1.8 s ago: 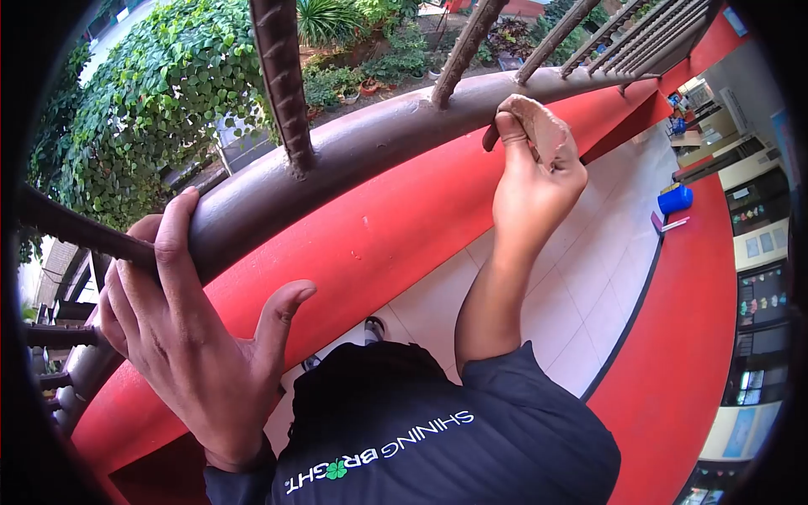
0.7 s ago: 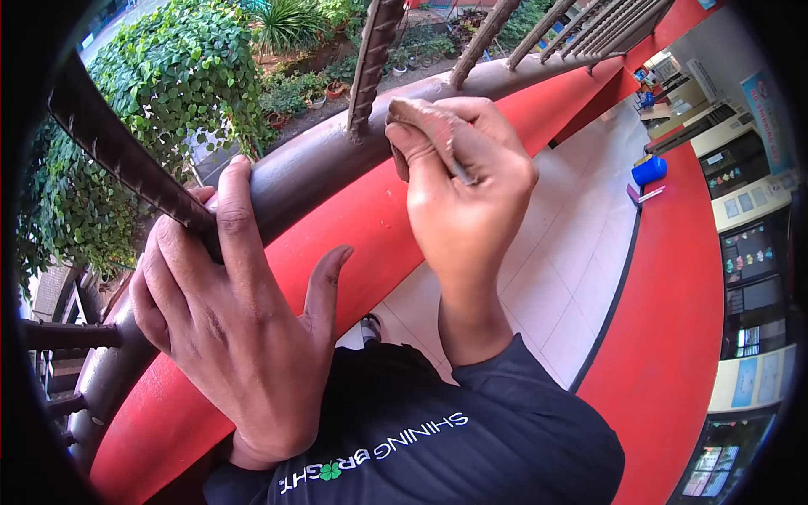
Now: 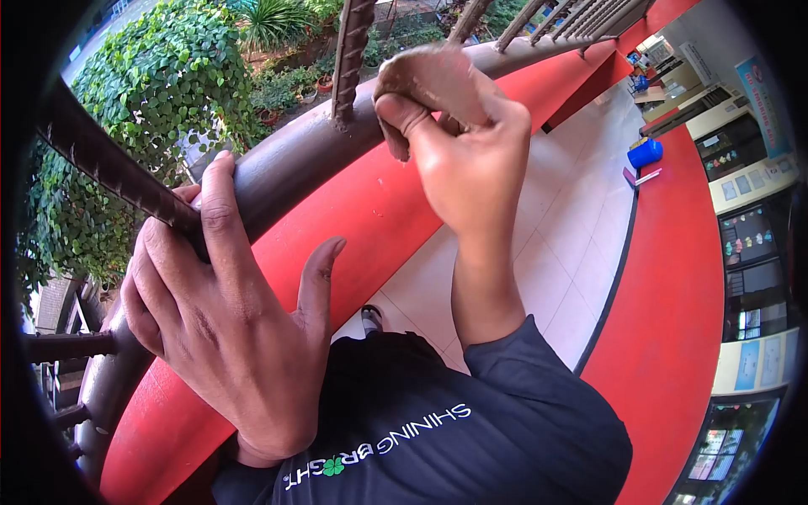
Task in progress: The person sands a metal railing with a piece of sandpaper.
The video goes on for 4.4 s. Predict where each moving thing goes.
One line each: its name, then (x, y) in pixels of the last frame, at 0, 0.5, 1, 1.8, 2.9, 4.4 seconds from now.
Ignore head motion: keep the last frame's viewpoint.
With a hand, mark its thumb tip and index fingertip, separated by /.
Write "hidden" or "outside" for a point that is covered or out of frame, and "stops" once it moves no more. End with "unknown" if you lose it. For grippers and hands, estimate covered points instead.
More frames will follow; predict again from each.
piece of brown sandpaper: (436, 83) (472, 97) (454, 129) (484, 105) (419, 57) (571, 110)
left hand: (302, 243)/(218, 156) (302, 242)/(217, 158) (304, 244)/(215, 155) (323, 235)/(222, 150) (304, 260)/(210, 165) (299, 258)/(213, 166)
right hand: (411, 84)/(418, 66) (429, 89)/(439, 74) (442, 106)/(439, 101) (461, 93)/(463, 86) (420, 77)/(423, 57) (567, 134)/(563, 126)

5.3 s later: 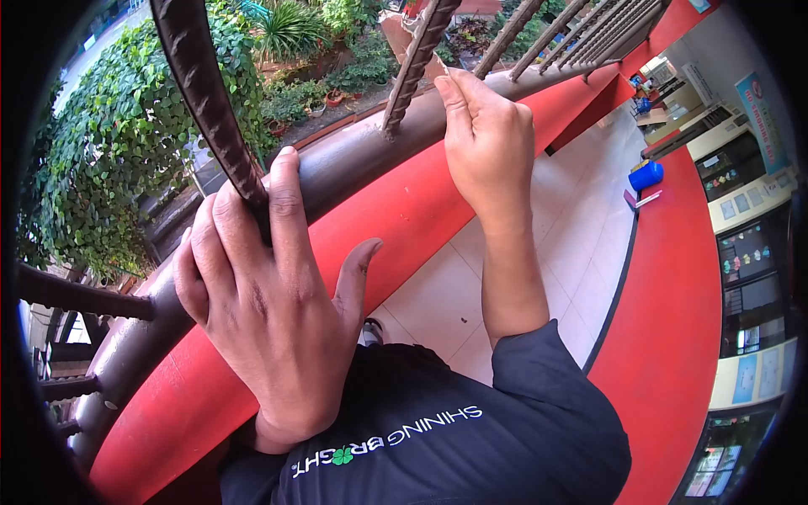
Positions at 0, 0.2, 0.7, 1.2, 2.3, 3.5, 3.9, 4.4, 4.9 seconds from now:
piece of brown sandpaper: (410, 47) (443, 86) (452, 101) (531, 97) (464, 63) (566, 193) (560, 197) (573, 164) (509, 102)
left hand: (342, 248)/(283, 153) (335, 249)/(281, 154) (337, 251)/(285, 156) (334, 250)/(282, 155) (339, 247)/(282, 151) (340, 244)/(289, 154) (343, 226)/(287, 148) (348, 201)/(281, 150) (332, 231)/(285, 152)
right hand: (445, 87)/(443, 76) (453, 105)/(451, 90) (460, 113)/(454, 98) (539, 130)/(537, 108) (485, 92)/(505, 55) (578, 196)/(618, 166) (558, 214)/(567, 187) (586, 149)/(578, 147) (502, 81)/(501, 78)

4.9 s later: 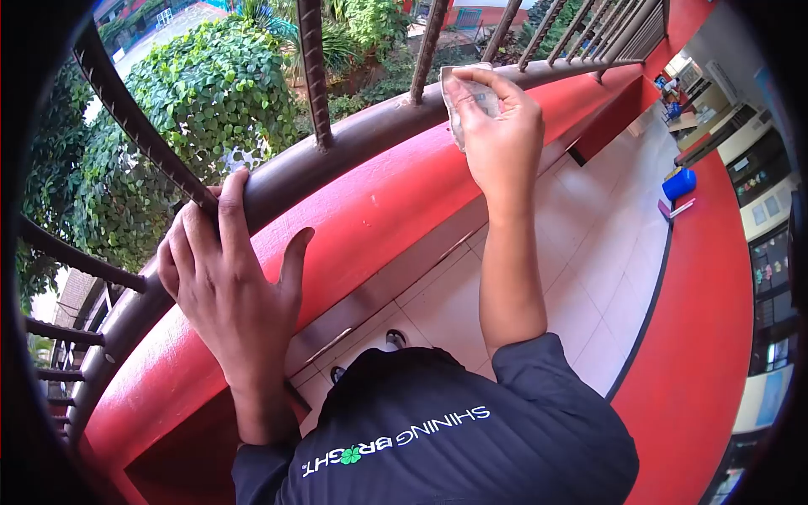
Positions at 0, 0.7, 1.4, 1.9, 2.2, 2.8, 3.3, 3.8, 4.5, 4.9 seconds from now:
piece of brown sandpaper: (467, 101) (479, 98) (449, 111) (442, 104) (443, 105) (439, 94) (523, 115) (491, 119) (494, 124) (433, 107)
left hand: (289, 233)/(238, 168) (287, 233)/(238, 168) (288, 232)/(239, 165) (292, 230)/(243, 165) (292, 229)/(242, 167) (290, 229)/(240, 170) (287, 231)/(239, 172) (283, 214)/(243, 168) (271, 213)/(238, 177) (273, 217)/(237, 174)
right hand: (455, 81)/(458, 78) (456, 98)/(454, 89) (445, 119)/(433, 86) (453, 137)/(433, 104) (452, 137)/(437, 114) (450, 127)/(440, 98) (508, 128)/(504, 87) (485, 130)/(500, 92) (475, 143)/(488, 119) (437, 125)/(421, 94)

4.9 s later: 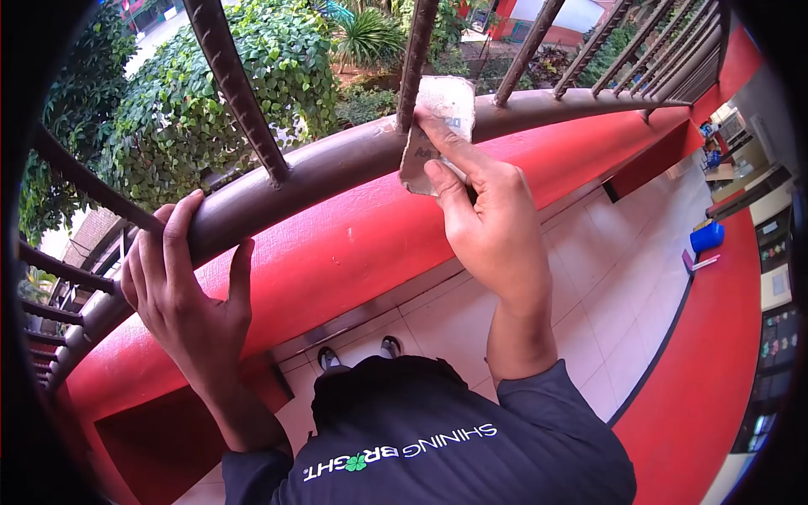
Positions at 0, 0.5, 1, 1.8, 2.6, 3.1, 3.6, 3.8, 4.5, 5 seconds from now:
piece of brown sandpaper: (438, 130) (458, 135) (417, 161) (393, 132) (564, 270) (495, 169) (363, 132) (365, 132) (338, 172) (353, 162)
left hand: (234, 240)/(191, 194) (241, 256)/(194, 194) (242, 265)/(189, 192) (242, 268)/(191, 192) (230, 280)/(157, 223) (98, 324)/(54, 340) (90, 339)/(53, 337) stops
right hand: (439, 154)/(425, 111) (457, 180)/(440, 126) (401, 220)/(406, 152) (408, 168)/(393, 122) (570, 285)/(564, 265) (491, 186)/(512, 125) (378, 187)/(350, 131) (373, 189)/(347, 127) (348, 185)/(330, 127) (351, 194)/(352, 139)

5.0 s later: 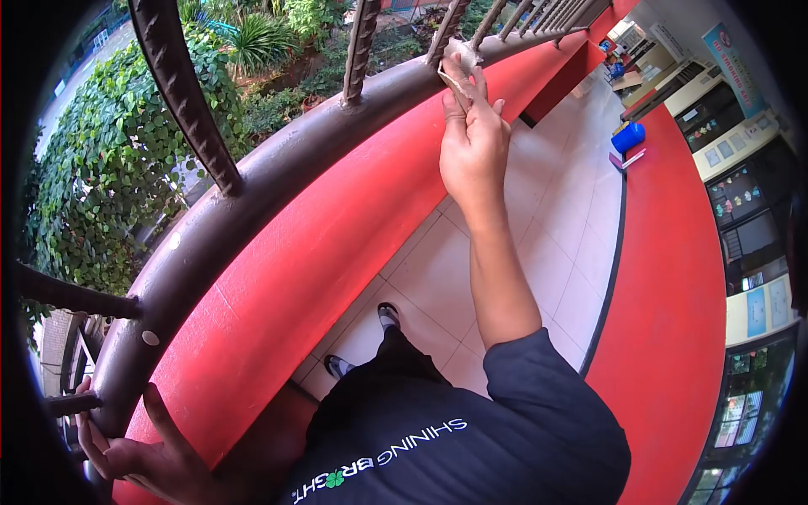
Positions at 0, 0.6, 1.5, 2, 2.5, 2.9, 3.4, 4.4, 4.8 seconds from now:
piece of brown sandpaper: (461, 68) (456, 58) (455, 72) (473, 88) (470, 91) (467, 92) (457, 97) (465, 85) (385, 151)
left hand: (127, 389)/(80, 414) (125, 387)/(81, 411) (150, 374)/(81, 413) unknown
right hand: (460, 88)/(459, 55) (465, 73)/(446, 44) (465, 93)/(467, 53) (472, 90)/(475, 68) (496, 73)/(469, 60) (476, 81)/(447, 69) (479, 80)/(456, 66) (458, 90)/(431, 73) (425, 115)/(389, 102)

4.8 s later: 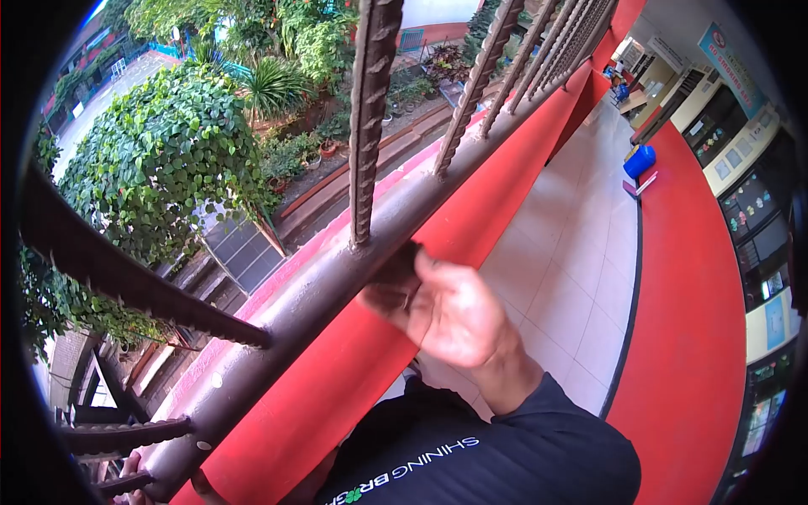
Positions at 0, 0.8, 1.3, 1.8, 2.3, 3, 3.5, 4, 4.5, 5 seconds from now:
piece of brown sandpaper: (396, 269) (411, 264) (372, 311) (491, 230) (298, 324) (290, 292) (321, 307) (542, 241) (542, 259) (541, 265)
right hand: (433, 229)/(397, 217) (430, 237)/(399, 234) (407, 275)/(369, 271) (485, 243)/(458, 227) (335, 366)/(299, 317) (321, 338)/(304, 297) (364, 320)/(342, 292) (570, 245)/(547, 252) (548, 265)/(543, 256) (549, 263)/(528, 253)

